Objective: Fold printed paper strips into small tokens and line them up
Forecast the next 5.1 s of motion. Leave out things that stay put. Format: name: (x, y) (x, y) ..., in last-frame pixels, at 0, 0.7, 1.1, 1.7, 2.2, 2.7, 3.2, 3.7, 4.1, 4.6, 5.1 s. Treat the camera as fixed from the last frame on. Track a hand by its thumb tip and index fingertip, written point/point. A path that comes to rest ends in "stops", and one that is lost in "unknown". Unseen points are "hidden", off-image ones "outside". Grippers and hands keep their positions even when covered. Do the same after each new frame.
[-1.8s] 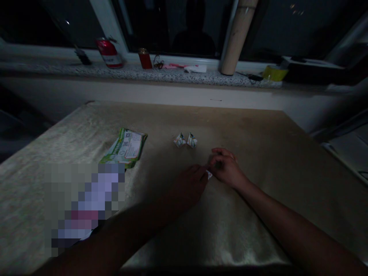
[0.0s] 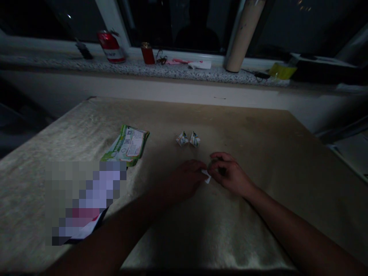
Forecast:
folded printed paper token: (206, 176) (207, 174) (208, 174) (207, 177) (207, 177) (206, 176) (213, 179) (216, 182) (215, 181) (214, 170) (217, 163)
left hand: (204, 180)/(209, 180) (205, 177)/(206, 176) (204, 177)/(206, 177) (203, 176)/(206, 173) (203, 175)/(205, 176) (206, 182)/(207, 175) (213, 179)/(210, 182) (215, 178)/(213, 181) (216, 175)/(214, 180) (206, 162)/(205, 166) (200, 163)/(199, 166)
right hand: (211, 171)/(209, 172) (212, 173)/(213, 174) (211, 166)/(212, 168) (212, 174)/(213, 175) (208, 168)/(211, 167) (211, 179)/(206, 174) (214, 176)/(213, 178) (216, 178)/(218, 178) (218, 175)/(221, 178) (224, 165)/(226, 168) (233, 158)/(233, 160)

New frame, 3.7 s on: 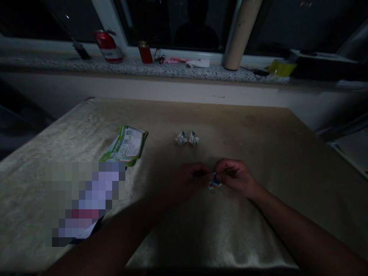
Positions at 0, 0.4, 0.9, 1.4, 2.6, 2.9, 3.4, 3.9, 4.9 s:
folded printed paper token: (214, 181) (214, 180) (212, 168) (215, 162) (217, 177) (212, 166) (213, 167) (212, 168) (213, 177)
left hand: (214, 177)/(212, 180) (214, 174)/(212, 179) (204, 161)/(203, 165) (198, 162)/(198, 165) (219, 178)/(217, 180) (210, 168)/(212, 170) (214, 174)/(213, 172) (214, 172)/(213, 173) (216, 176)/(212, 181)
right hand: (215, 177)/(217, 177) (217, 174)/(220, 177) (222, 164)/(224, 167) (232, 157)/(231, 159) (221, 167)/(222, 164) (219, 168)/(218, 170) (214, 173)/(216, 177) stops

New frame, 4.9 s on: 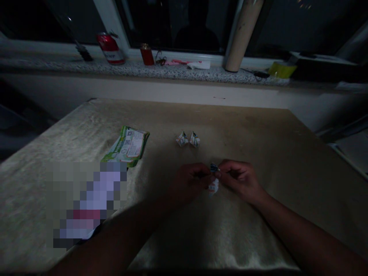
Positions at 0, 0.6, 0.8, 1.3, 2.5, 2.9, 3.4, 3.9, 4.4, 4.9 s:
folded printed paper token: (214, 179) (213, 180) (213, 186) (218, 195) (216, 190) (216, 190) (216, 184) (216, 182) (217, 181) (215, 178)
left hand: (217, 177)/(212, 182) (217, 178)/(211, 182) (219, 182)/(211, 184) (223, 193)/(214, 197) (221, 182)/(215, 195) (221, 183)/(219, 194) (221, 180)/(216, 189) (219, 181)/(216, 191) (219, 181)/(214, 193) (217, 176)/(213, 187)
right hand: (216, 174)/(217, 177) (216, 174)/(217, 177) (215, 175)/(216, 178) (227, 159)/(225, 161) (221, 180)/(232, 196) (221, 181)/(229, 197) (220, 180)/(229, 198) (219, 184)/(220, 198) (217, 186)/(225, 205) (216, 184)/(225, 204)

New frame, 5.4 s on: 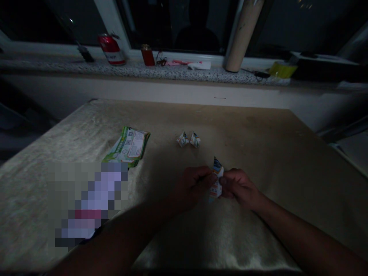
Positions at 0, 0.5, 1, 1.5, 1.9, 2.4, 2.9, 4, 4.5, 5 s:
folded printed paper token: (216, 179) (216, 178) (207, 171) (221, 175) (222, 178) (215, 169) (209, 176) (211, 175) (211, 175) (221, 166)
left hand: (218, 177)/(215, 188) (218, 176)/(215, 186) (211, 166)/(206, 177) (218, 179)/(214, 185) (220, 186)/(217, 195) (219, 181)/(212, 184) (220, 185)/(211, 185) (208, 172)/(211, 178) (209, 173)/(211, 175) (215, 169)/(224, 168)
right hand: (221, 179)/(224, 196) (219, 184)/(223, 201) (216, 183)/(215, 176) (220, 173)/(220, 178) (224, 172)/(222, 180) (219, 171)/(216, 165) (216, 176)/(212, 168) (215, 172)/(212, 165) (215, 172)/(213, 164) (218, 166)/(218, 164)

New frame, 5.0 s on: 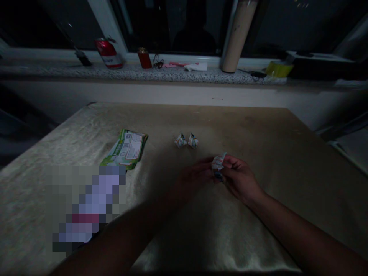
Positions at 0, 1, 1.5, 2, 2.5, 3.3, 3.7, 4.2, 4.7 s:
folded printed paper token: (218, 166) (209, 169) (210, 169) (208, 168) (202, 162) (206, 138) (202, 140) stops
left hand: (212, 170)/(221, 168) (204, 161)/(209, 171) (210, 167)/(211, 175) (205, 163)/(209, 166) (199, 159)/(205, 159) (202, 166)/(202, 159) (200, 167)/(201, 161) (200, 164)/(194, 175) (203, 168)/(194, 178)
right hand: (215, 167)/(215, 164) (213, 175)/(208, 168) (212, 175)/(208, 173) (213, 175)/(210, 170) (205, 183)/(205, 176) (214, 150)/(213, 153) (208, 149)/(207, 152) (205, 163)/(213, 172) (210, 160)/(219, 170)

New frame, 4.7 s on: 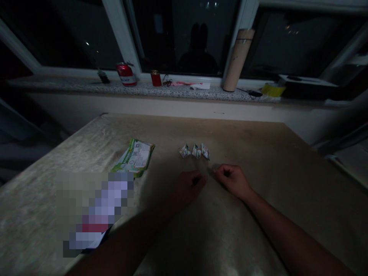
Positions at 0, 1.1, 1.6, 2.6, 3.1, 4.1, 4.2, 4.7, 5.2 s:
flat printed paper strip: hidden hidden hidden (141, 162) (149, 157) (202, 187) stops
left hand: (206, 178)/(198, 187) (206, 179)/(198, 188) (151, 171)/(147, 159) (140, 160)/(135, 169) (157, 167)/(155, 168) (200, 212)/(203, 194) (200, 204)/(203, 194) (195, 186)/(191, 191) (194, 186)/(193, 179)
right hand: (213, 170)/(221, 180) (213, 171)/(221, 181) (213, 172)/(220, 181) (213, 171)/(219, 180) (212, 174)/(218, 181) (214, 202)/(208, 199) (214, 201)/(208, 198) (213, 191)/(219, 195) (214, 188)/(219, 192)

